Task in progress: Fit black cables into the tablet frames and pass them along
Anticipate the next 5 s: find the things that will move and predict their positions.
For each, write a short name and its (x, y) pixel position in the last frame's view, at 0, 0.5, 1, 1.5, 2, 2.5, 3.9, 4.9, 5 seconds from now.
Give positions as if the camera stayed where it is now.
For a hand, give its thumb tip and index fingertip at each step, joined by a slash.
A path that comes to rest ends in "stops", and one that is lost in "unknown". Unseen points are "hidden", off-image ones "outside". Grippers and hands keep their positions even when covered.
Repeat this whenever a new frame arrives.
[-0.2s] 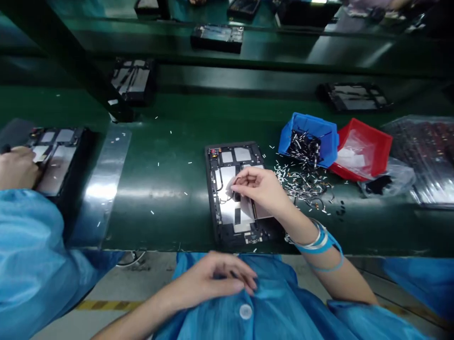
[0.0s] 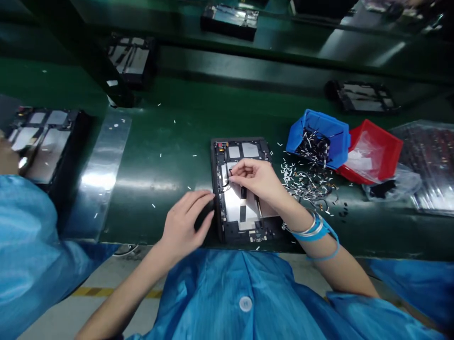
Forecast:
left hand: (212, 214)/(219, 202) (209, 203)/(220, 192) (227, 211)/(228, 188) (229, 212)/(231, 189) (231, 212)/(231, 190) (219, 213)/(219, 184) (270, 134)/(282, 113) (315, 250)/(319, 229) (318, 253)/(319, 228)
right hand: (228, 180)/(232, 176) (228, 175)/(231, 176) (228, 174)/(231, 176) (230, 172)/(229, 172) (242, 177)/(229, 174) (274, 182)/(266, 168) (323, 222)/(322, 209) (353, 226)/(344, 225) (351, 227)/(342, 224)

